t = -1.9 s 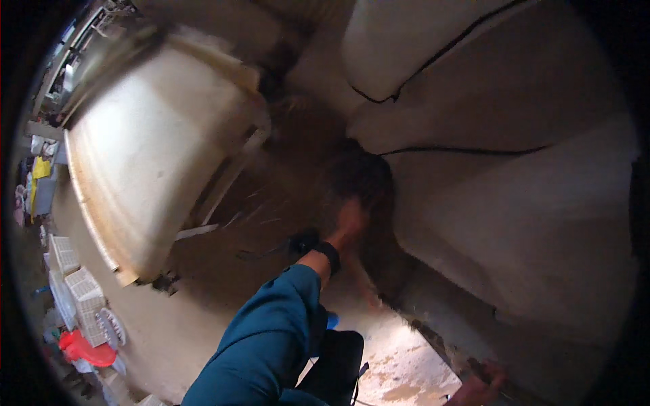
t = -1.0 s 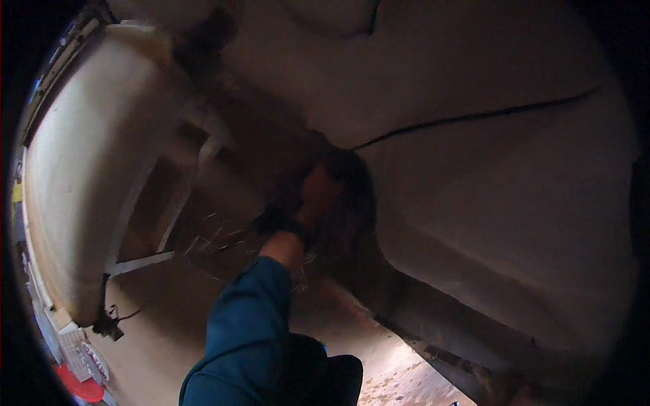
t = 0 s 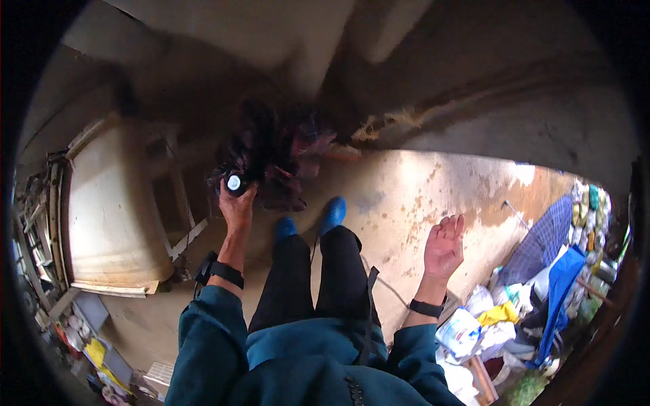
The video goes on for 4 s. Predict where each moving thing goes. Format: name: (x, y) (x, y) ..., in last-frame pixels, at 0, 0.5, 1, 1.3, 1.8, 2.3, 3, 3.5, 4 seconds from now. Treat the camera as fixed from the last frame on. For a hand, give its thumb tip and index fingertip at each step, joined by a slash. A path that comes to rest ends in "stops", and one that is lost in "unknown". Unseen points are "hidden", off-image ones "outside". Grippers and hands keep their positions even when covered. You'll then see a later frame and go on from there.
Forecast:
folded red and navy plaid umbrella: (276, 157) (290, 203) (331, 212) (383, 244) (529, 303) (555, 316) (547, 329) (535, 335) (538, 332)
left hand: (252, 182)/(235, 173) (245, 213)/(229, 193) (266, 213)/(251, 186) (315, 239)/(305, 205) (501, 292)/(510, 278) (523, 316)/(534, 317) (536, 311)/(533, 305) (527, 318)/(524, 314) (529, 319)/(527, 315)
right hand: (461, 233)/(462, 214) (436, 284)/(439, 272) (422, 307)/(426, 298) (463, 317)/(466, 308) (483, 319)/(480, 308) (503, 318)/(507, 304) (505, 322)/(504, 314) (509, 321)/(505, 322) (509, 328)/(503, 323)

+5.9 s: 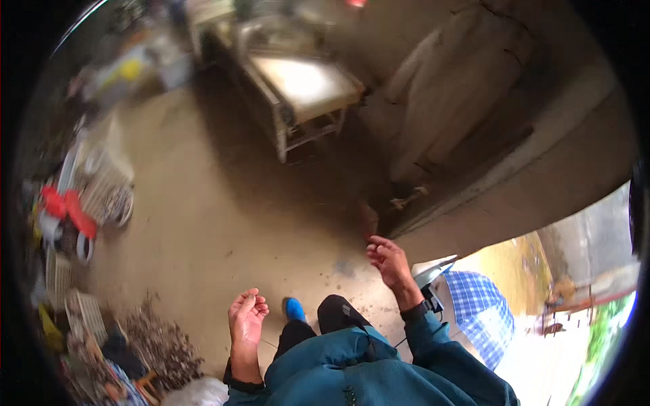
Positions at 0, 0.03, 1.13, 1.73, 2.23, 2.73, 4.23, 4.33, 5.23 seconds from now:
wooden-handled broom with orange head: (432, 185) (432, 185) (434, 186) (455, 250) stops
open blue plaid umbrella: (481, 313) (481, 313) (481, 313) (481, 313) (481, 313) (481, 313) (488, 328) (490, 329) (483, 351)
left hand: (251, 297)/(255, 294) (252, 286)/(256, 283) (323, 139)/(326, 142) (346, 144)/(347, 149) (362, 162)/(362, 166) (393, 196)/(393, 199) (444, 313)/(426, 310) (446, 316)/(433, 317) (463, 320)/(466, 315)
right hand: (377, 253)/(372, 244) (385, 242)/(382, 232) (444, 195)/(442, 200) (452, 245)/(458, 248) (445, 244)/(457, 250) (400, 309)/(403, 311) (480, 378)/(474, 371) (485, 379)/(482, 371) (464, 390)/(469, 386)

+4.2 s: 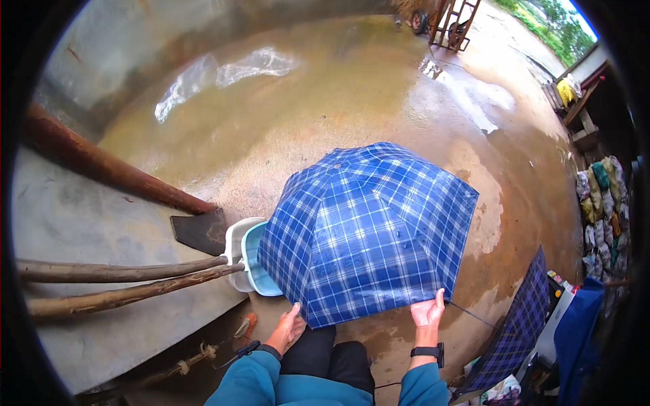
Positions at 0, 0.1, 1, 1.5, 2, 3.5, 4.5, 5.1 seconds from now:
open blue plaid umbrella: (366, 228) (369, 226) (413, 230) (417, 211) (434, 256) stops
bunch of blue and white shovels with wooden handles: (188, 274) (188, 274) (188, 274) (188, 274) (198, 332) (198, 367) outside outside
left hand: (299, 306)/(294, 313) (306, 303)/(307, 308) (351, 223)/(348, 212) (312, 252)/(311, 246) (205, 313)/(205, 318) (206, 340)/(213, 356) outside outside
right hand: (444, 289)/(430, 279) (452, 285)/(439, 272) (455, 288)/(456, 272) (433, 258)/(430, 251) (386, 259)/(380, 257) (212, 240)/(213, 244) (234, 358)/(236, 358) (255, 405)/(258, 405)

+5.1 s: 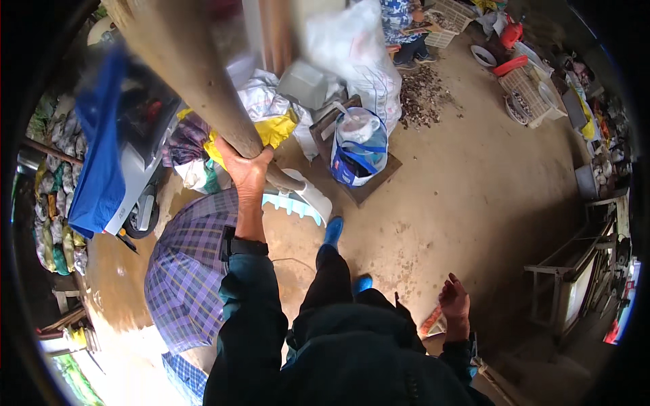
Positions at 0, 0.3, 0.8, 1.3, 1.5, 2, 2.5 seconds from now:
bunch of blue and white shovels with wooden handles: (249, 147) (243, 103) (254, 70) (273, 56) (267, 57) (250, 80) (298, 74)
left hand: (270, 148)/(234, 128) (260, 105)/(232, 93) (267, 70)/(245, 60) (280, 51)/(258, 45) (275, 48)/(253, 45) (248, 66)/(236, 62) (277, 88)/(274, 83)
right hand: (456, 282)/(451, 275) (448, 244)/(442, 238) (446, 226)/(439, 223) (446, 242)/(441, 238) (442, 245)/(440, 244) (433, 231)/(428, 229) (434, 256)/(431, 249)

